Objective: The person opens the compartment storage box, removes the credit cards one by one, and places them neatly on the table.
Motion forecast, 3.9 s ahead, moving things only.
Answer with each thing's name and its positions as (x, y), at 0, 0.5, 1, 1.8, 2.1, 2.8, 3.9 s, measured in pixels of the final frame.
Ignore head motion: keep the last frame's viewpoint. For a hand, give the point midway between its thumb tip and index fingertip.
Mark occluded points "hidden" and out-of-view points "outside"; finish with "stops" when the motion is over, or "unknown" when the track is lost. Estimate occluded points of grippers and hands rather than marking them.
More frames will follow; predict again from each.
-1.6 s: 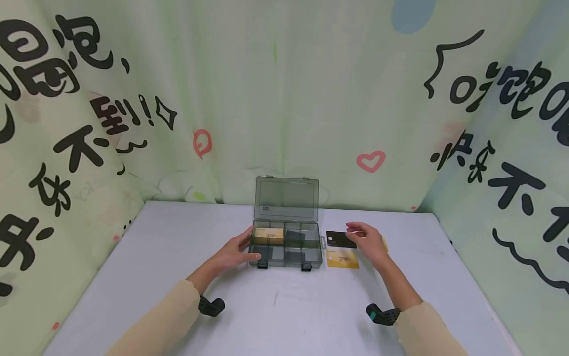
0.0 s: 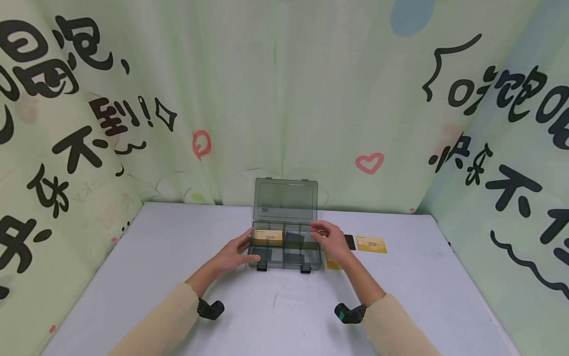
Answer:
right hand: (317, 228) (309, 228) (301, 228) (292, 228) (289, 229) stops

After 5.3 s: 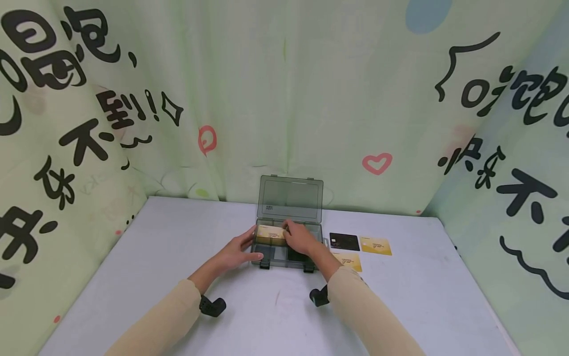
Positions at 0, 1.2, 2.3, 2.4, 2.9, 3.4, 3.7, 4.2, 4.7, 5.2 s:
yellow credit card: (271, 234) (275, 225) (293, 222) (296, 221) (308, 222) (319, 222) (323, 226) (339, 234) (353, 240) (360, 244)
right hand: (290, 228) (295, 226) (313, 220) (314, 219) (327, 218) (338, 219) (343, 222) (357, 229) (372, 234) (379, 239)

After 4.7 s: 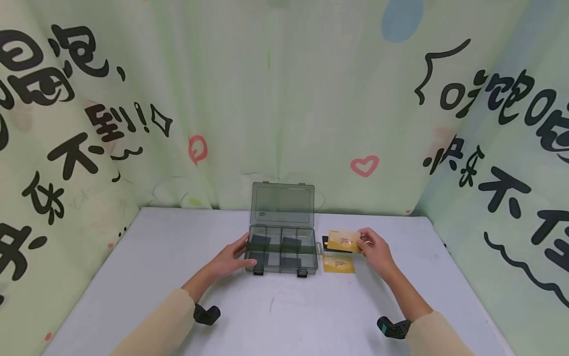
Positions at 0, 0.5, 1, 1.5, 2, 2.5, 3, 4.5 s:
yellow credit card: (344, 241) (352, 246) (357, 249) (366, 254) (371, 259) (373, 265) stops
right hand: (363, 235) (370, 239) (374, 244) (384, 250) (389, 254) (391, 257) (388, 260) (376, 252)

